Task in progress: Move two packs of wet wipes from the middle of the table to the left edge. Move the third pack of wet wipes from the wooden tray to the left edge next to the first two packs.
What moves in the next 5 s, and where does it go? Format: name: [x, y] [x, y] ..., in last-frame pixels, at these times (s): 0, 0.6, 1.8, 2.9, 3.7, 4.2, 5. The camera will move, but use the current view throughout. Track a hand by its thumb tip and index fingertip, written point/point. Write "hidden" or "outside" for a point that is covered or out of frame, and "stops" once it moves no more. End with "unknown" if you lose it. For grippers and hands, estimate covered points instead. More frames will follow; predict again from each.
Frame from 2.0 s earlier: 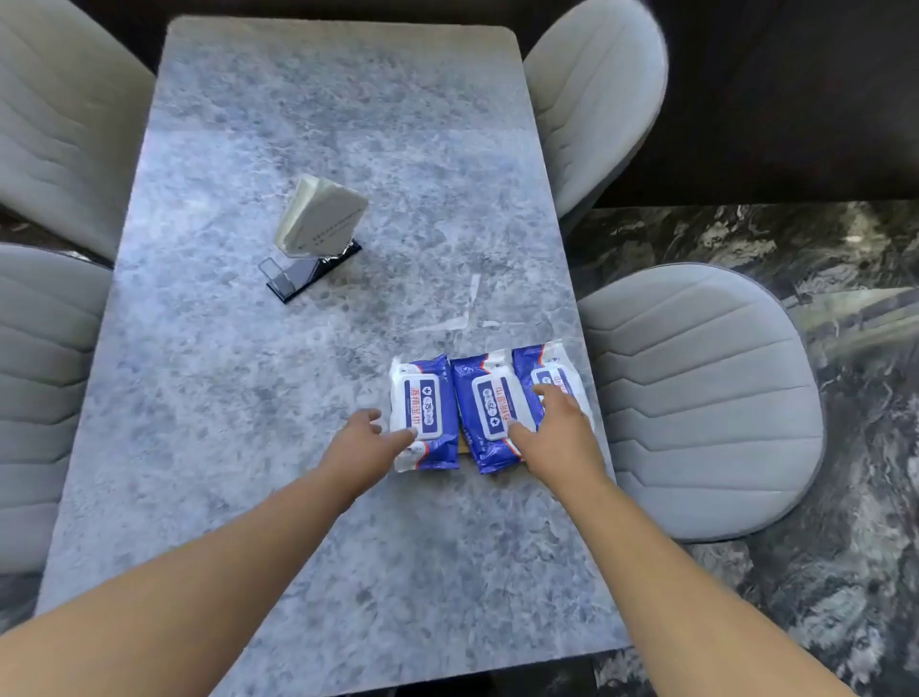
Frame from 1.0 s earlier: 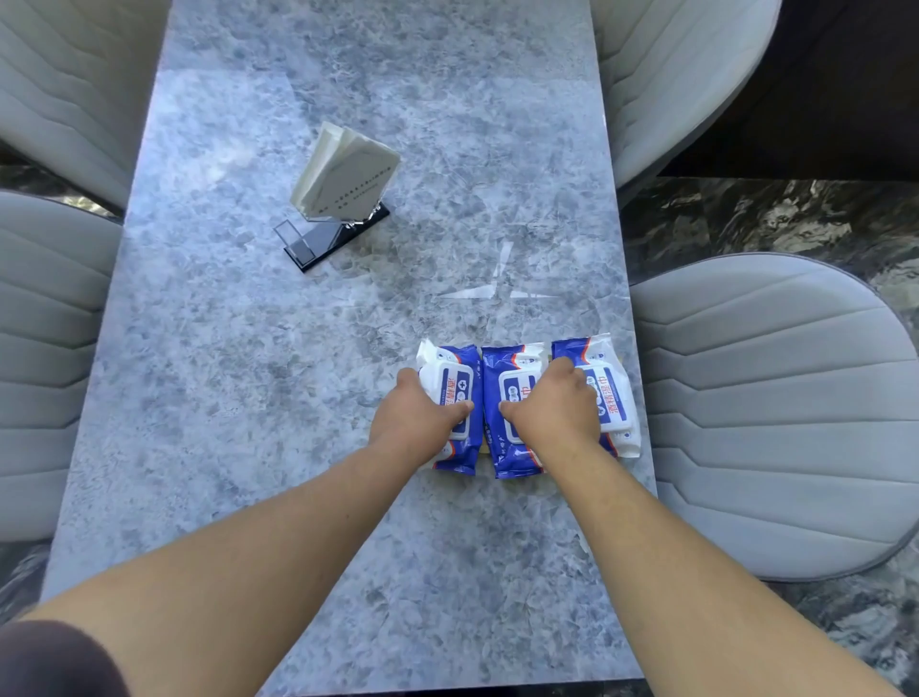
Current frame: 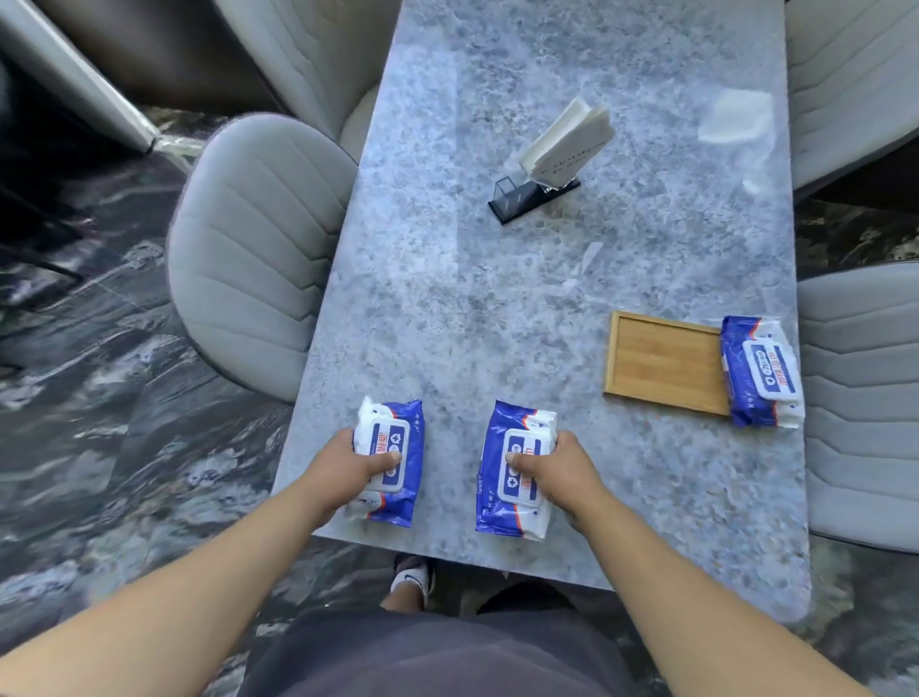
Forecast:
blue and white wet wipes pack: [386, 461] [315, 481] [316, 482] [320, 481] [312, 466] stops
blue and white wet wipes pack: [517, 470] [417, 486] [373, 487] [377, 487] [380, 497] stops
blue and white wet wipes pack: [762, 371] [762, 371] [762, 371] [762, 371] [762, 371] [757, 368] [678, 377]
left hand: [398, 461]/[384, 451] [320, 484]/[292, 470] [314, 518]/[318, 451] [317, 521]/[319, 452] [498, 405]/[492, 357] [551, 380]/[534, 334] [502, 380]/[506, 340]
right hand: [509, 461]/[536, 447] [411, 478]/[443, 461] [365, 517]/[363, 450] [365, 519]/[367, 451] [680, 414]/[683, 413] [745, 373]/[788, 365] [671, 383]/[677, 376]

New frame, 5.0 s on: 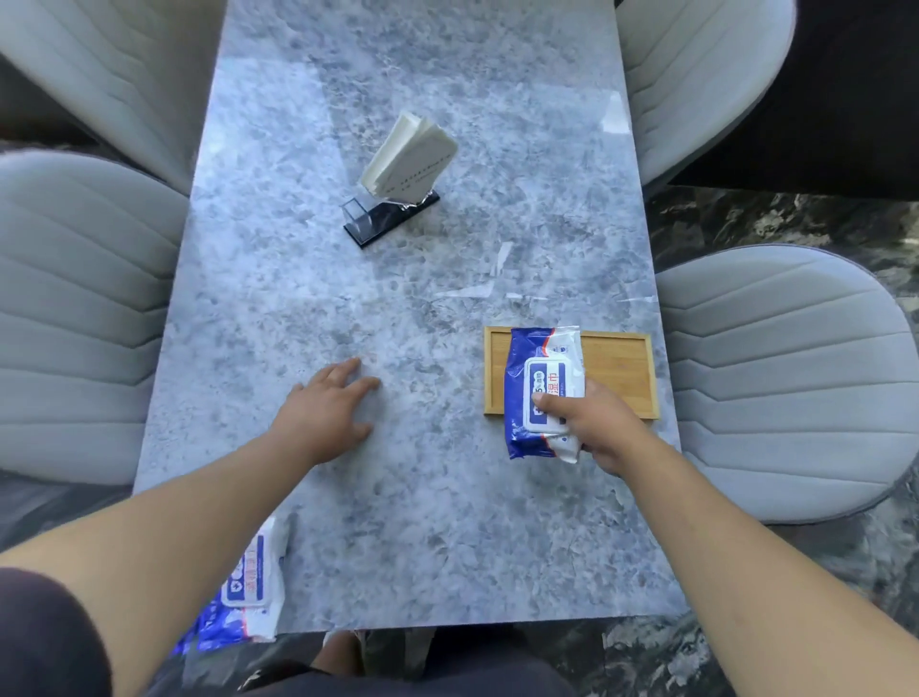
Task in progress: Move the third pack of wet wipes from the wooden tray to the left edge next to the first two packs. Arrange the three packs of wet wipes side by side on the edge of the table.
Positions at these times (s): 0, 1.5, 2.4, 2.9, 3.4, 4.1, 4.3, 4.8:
blue and white wet wipes pack: [544, 392] [319, 570] [313, 571] [308, 571] [307, 568] [307, 568] [302, 573] [313, 567]
left hand: [371, 422]/[373, 375] [250, 446]/[238, 383] [229, 633]/[238, 530] [238, 613]/[243, 526] [153, 634]/[155, 522] [155, 626]/[157, 522] [175, 643]/[188, 541] [202, 614]/[215, 536]
right hand: [533, 402]/[543, 392] [303, 591]/[325, 563] [310, 621]/[304, 529] [304, 618]/[293, 533] [234, 623]/[217, 533] [230, 614]/[217, 530] [270, 633]/[266, 534] [303, 623]/[295, 536]

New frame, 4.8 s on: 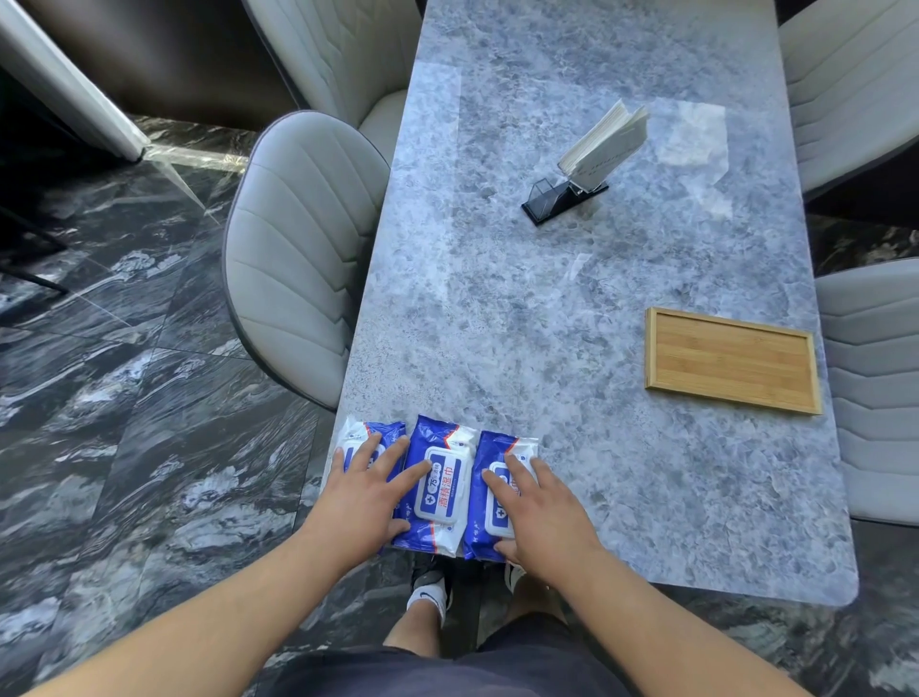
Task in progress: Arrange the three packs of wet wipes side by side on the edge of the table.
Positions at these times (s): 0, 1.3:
left hand: [410, 519]/[425, 453] [381, 512]/[389, 439]

